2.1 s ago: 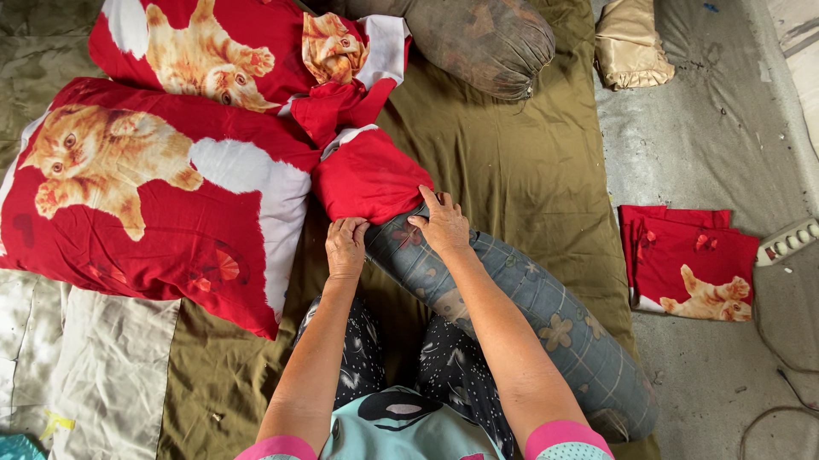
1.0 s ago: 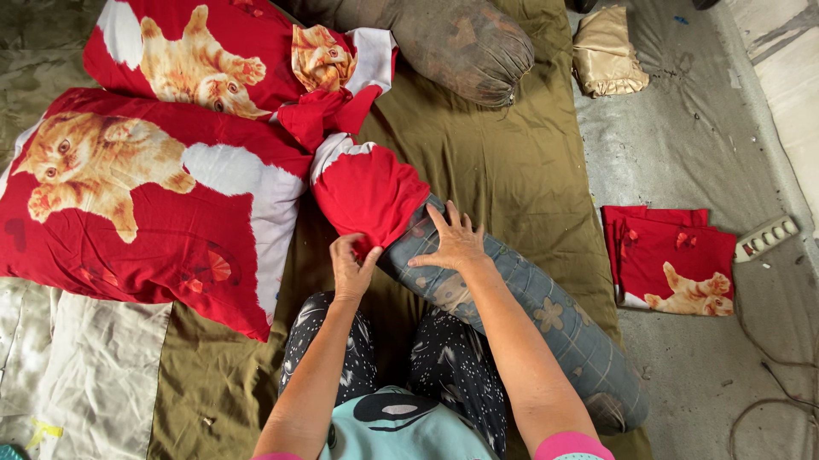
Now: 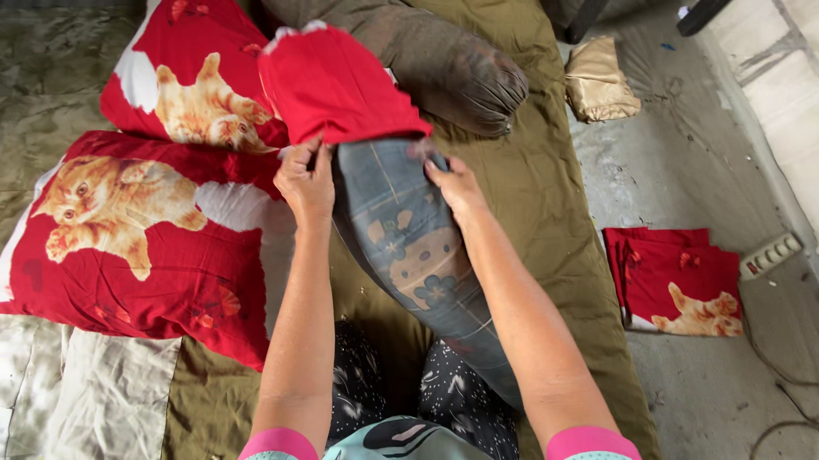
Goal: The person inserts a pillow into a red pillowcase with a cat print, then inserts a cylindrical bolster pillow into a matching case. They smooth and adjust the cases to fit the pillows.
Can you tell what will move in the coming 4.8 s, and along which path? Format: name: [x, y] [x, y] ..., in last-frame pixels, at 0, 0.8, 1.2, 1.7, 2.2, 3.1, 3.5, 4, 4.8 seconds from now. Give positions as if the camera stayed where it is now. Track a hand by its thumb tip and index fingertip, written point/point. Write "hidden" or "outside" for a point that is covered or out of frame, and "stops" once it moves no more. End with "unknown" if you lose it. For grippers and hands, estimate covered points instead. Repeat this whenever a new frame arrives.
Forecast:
blue-gray plaid bolster pillow: [429, 249] [455, 287] [465, 297] [463, 312] [461, 310] [451, 302] [449, 307] [468, 317] [477, 318]
red cat-print bolster case: [333, 87] [346, 170] [351, 183] [350, 186] [345, 190] [346, 191] [348, 198] [365, 213] [371, 220]
left hand: [324, 143]/[319, 137] [356, 244]/[350, 240] [380, 270]/[369, 269] [382, 255]/[342, 231] [384, 268]/[379, 268] [337, 233]/[330, 232] [333, 241]/[329, 245] [351, 257]/[345, 263] [339, 249]/[334, 250]
right hand: [426, 163]/[428, 160] [431, 211]/[426, 204] [438, 229]/[439, 221] [446, 256]/[445, 253] [424, 250]/[430, 230] [393, 209]/[398, 201] [411, 195]/[413, 198] [424, 216]/[435, 214] [409, 198]/[415, 200]

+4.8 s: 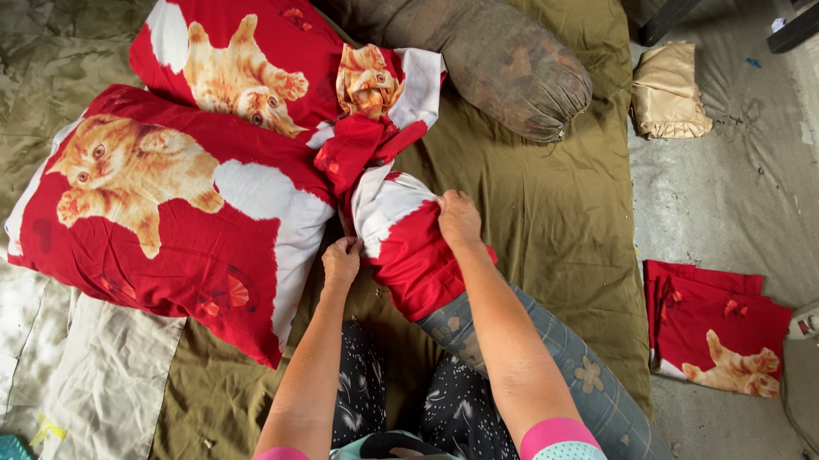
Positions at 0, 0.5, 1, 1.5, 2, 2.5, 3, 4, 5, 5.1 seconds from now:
blue-gray plaid bolster pillow: [493, 335] [498, 333] [494, 348] [474, 278] [495, 290] [476, 297] [478, 292] [399, 318] [390, 314] [395, 323]
red cat-print bolster case: [397, 215] [402, 217] [403, 205] [395, 106] [394, 148] [393, 151] [391, 147] [374, 135] [375, 145] [382, 154]
left hand: [360, 240]/[354, 240] [381, 256]/[372, 256] [408, 265]/[378, 241] [349, 194]/[360, 185] [377, 227]/[359, 204] [407, 239]/[405, 231] [412, 246]/[406, 239] [321, 223]/[330, 211] [346, 232]/[339, 234] [360, 250]/[346, 248]
right hand: [440, 199]/[446, 201] [482, 236]/[487, 238] [468, 250]/[486, 264] [384, 219]/[378, 224] [444, 199]/[457, 180] [464, 207]/[461, 201] [466, 206]/[459, 203] [387, 262]/[409, 269] [421, 227]/[424, 228] [423, 242]/[427, 242]

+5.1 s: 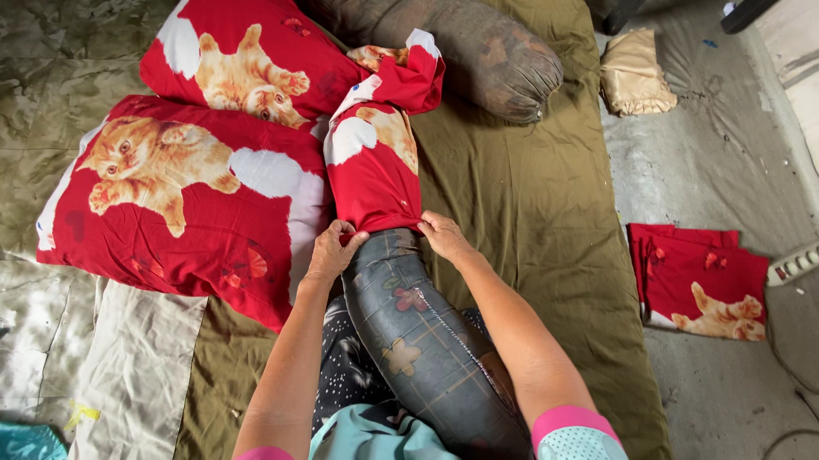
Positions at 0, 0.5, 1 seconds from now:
blue-gray plaid bolster pillow: [399, 300] [412, 310] [429, 270]
red cat-print bolster case: [375, 143] [385, 147] [416, 93]
left hand: [361, 233]/[348, 233] [391, 261]/[365, 233] [385, 217]/[380, 200]
right hand: [419, 224]/[423, 224] [434, 229]/[432, 232] [411, 199]/[413, 200]

